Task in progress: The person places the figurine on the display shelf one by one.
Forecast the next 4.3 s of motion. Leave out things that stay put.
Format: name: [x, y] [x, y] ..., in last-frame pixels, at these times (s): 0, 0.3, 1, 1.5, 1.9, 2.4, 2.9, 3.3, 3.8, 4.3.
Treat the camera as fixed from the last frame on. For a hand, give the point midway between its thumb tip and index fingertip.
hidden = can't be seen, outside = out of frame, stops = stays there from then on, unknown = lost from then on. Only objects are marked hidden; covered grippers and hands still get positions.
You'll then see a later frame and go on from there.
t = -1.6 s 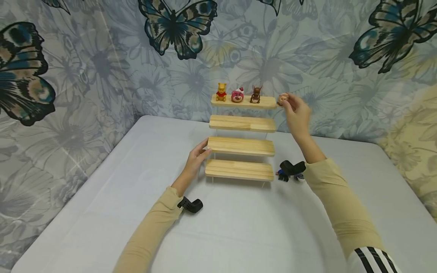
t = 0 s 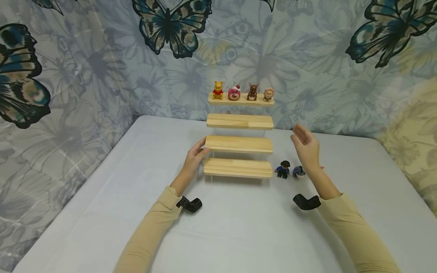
toy man with blue jacket and black hat: [283, 170] [283, 170] [282, 169] [282, 169] [283, 169] [283, 165] [290, 145] [285, 137] [266, 122] [236, 117]
right hand: [301, 129] [296, 147] [293, 164] [292, 164] [292, 164] [294, 161] [301, 142] [296, 131] [277, 115] [248, 111]

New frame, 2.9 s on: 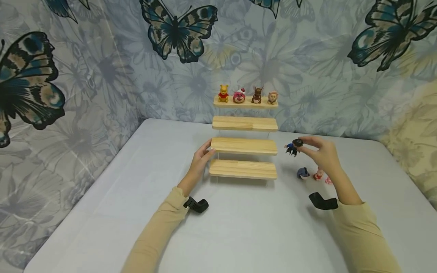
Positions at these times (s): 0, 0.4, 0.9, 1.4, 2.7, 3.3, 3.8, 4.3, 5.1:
toy man with blue jacket and black hat: [294, 147] [290, 138] [271, 124] [242, 119] [224, 116] stops
right hand: [305, 144] [300, 133] [281, 117] [252, 113] [232, 109] [234, 111] [283, 126] [311, 152] [311, 169]

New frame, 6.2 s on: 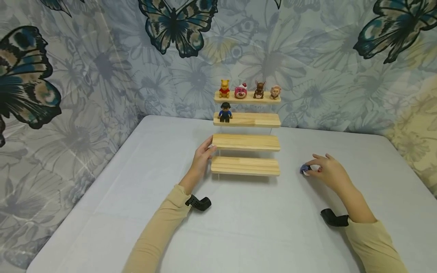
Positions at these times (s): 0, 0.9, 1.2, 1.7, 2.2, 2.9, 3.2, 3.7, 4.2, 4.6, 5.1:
blue shark figurine: [305, 169] [301, 160] [300, 157] [294, 141] [275, 128] [248, 118] [240, 115] stops
right hand: [314, 169] [313, 160] [313, 155] [306, 141] [285, 127] [255, 115] [247, 111] [248, 109] [263, 109] [285, 108] [325, 134]

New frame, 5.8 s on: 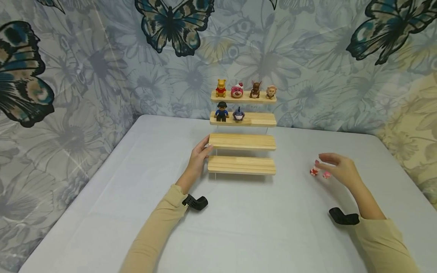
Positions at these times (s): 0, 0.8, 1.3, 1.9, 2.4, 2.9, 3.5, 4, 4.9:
pink Piglet figurine: [316, 168] [315, 168] [311, 160] [296, 135] [271, 118] [258, 115] stops
right hand: [324, 161] [324, 165] [319, 158] [305, 132] [278, 115] [266, 110] [263, 110] [282, 111] [340, 144]

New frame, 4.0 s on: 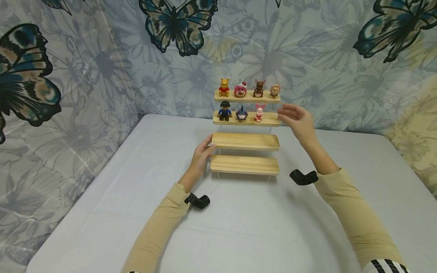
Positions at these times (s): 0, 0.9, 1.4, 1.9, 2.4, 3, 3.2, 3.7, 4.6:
tiny round pink figurine: [332, 176] [332, 176] [332, 176] [332, 175] [331, 174] [327, 169] [327, 167] [314, 135] [276, 114]
right hand: [286, 110] [346, 144] [348, 165] [340, 171] [337, 173] [334, 167] [332, 164] [319, 132] [281, 110]

